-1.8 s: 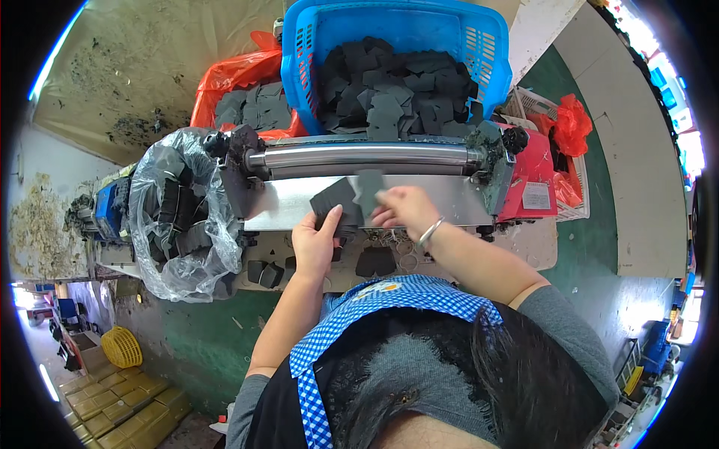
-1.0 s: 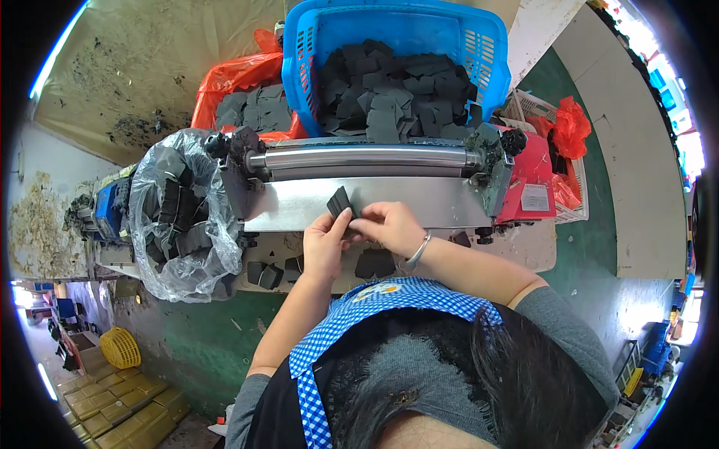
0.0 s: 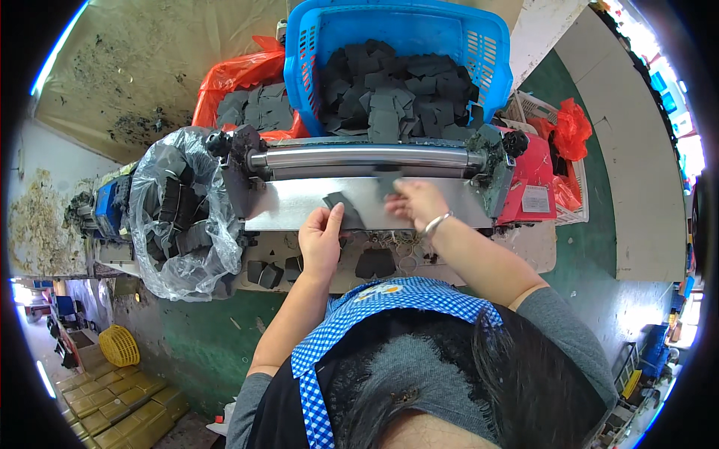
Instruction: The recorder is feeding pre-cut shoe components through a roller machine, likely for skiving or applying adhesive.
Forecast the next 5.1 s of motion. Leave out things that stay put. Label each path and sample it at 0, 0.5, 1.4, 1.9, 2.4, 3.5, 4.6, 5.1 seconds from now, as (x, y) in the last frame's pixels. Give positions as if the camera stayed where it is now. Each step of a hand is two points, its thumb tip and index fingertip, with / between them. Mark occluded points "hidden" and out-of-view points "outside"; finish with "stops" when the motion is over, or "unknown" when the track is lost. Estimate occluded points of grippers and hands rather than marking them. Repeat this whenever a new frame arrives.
thick stack of black shoe pieces: (375, 264) (375, 264) (380, 264) (364, 256) (335, 219) (313, 221) (322, 221) (320, 219)
left hand: (342, 206)/(343, 223) (336, 209)/(345, 217) (377, 275)/(362, 247) (360, 270)/(355, 242) (344, 219)/(352, 205) (322, 220)/(312, 210) (344, 225)/(334, 213) (336, 222)/(322, 207)
right hand: (393, 185)/(389, 194) (390, 188)/(387, 196) (401, 208)/(399, 217) (374, 273)/(369, 235) (357, 248)/(351, 210) (408, 183)/(402, 189) (356, 232)/(354, 225) (388, 195)/(381, 204)

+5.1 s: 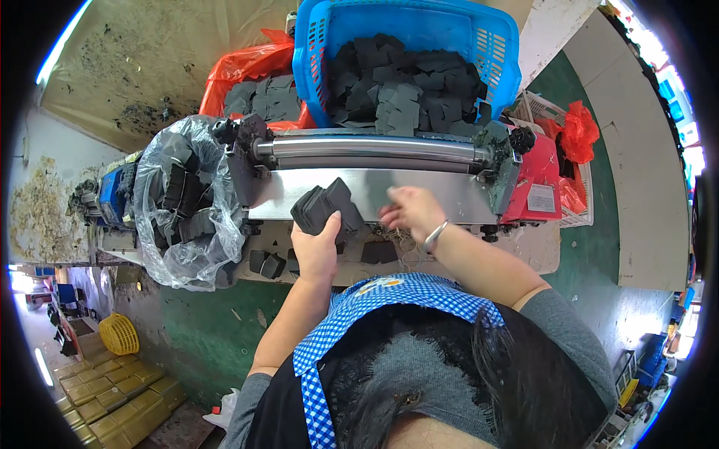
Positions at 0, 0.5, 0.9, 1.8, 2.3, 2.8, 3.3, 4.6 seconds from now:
dark gray shoe piece: hidden hidden hidden hidden hidden (357, 194) (400, 172) hidden
left hand: (341, 211)/(327, 196) (339, 207)/(325, 193) (348, 208)/(333, 192) (348, 205)/(334, 192) (356, 204)/(343, 192) (353, 204)/(342, 192) (331, 198)/(334, 197) (346, 213)/(342, 205)
right hand: (394, 187)/(387, 195) (394, 183)/(388, 197) (387, 192)/(381, 197) (393, 183)/(389, 190) (371, 206)/(371, 210) (368, 209)/(369, 210) (402, 178)/(402, 189) (370, 217)/(370, 216)

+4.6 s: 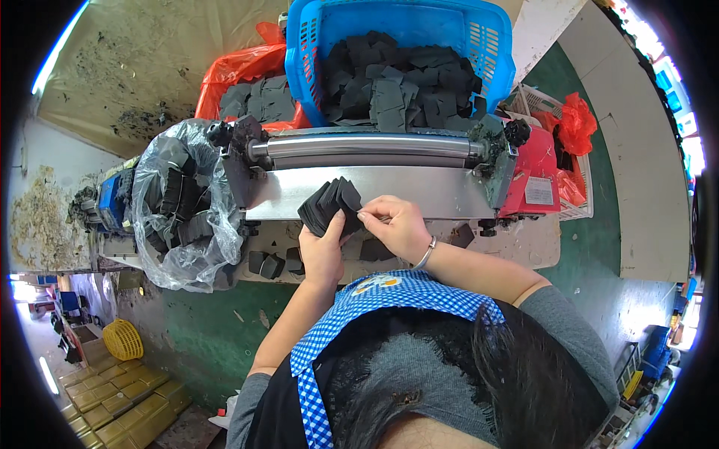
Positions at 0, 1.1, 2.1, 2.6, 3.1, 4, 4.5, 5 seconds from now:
thick stack of black shoe pieces: (329, 207) (327, 204) (378, 206) (331, 207) (339, 202) (327, 200) (325, 199) (333, 198)
left hand: (342, 212)/(337, 204) (344, 208)/(337, 198) (385, 221)/(380, 206) (345, 214)/(337, 202) (356, 208)/(346, 200) (343, 205)/(340, 201) (341, 203)/(339, 200) (346, 205)/(346, 203)
right hand: (365, 214)/(365, 214) (372, 196)/(367, 202) (396, 237)/(404, 218) (384, 197)/(377, 204) (382, 194)/(378, 199) (358, 208)/(360, 204) (361, 204)/(360, 202) (384, 184)/(380, 190)

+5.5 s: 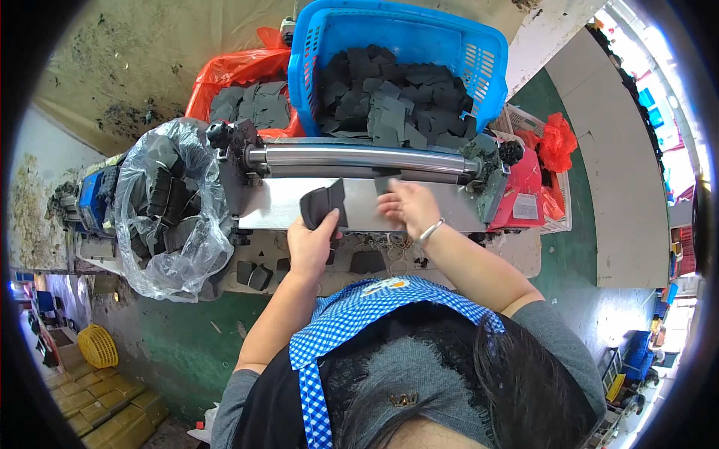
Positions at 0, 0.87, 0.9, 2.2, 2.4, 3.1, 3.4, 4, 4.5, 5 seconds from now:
thick stack of black shoe pieces: (322, 205) (326, 206) (327, 206) (329, 213) (320, 211) (332, 207) (327, 206) (335, 208) stops
right hand: (384, 189)/(379, 198) (359, 208)/(359, 205) (353, 217)/(354, 207) (353, 225)/(354, 218) (390, 187)/(386, 194) (361, 209)/(358, 212) (381, 187)/(377, 196) (367, 201)/(363, 208) (358, 209)/(358, 218) (364, 207)/(362, 214)

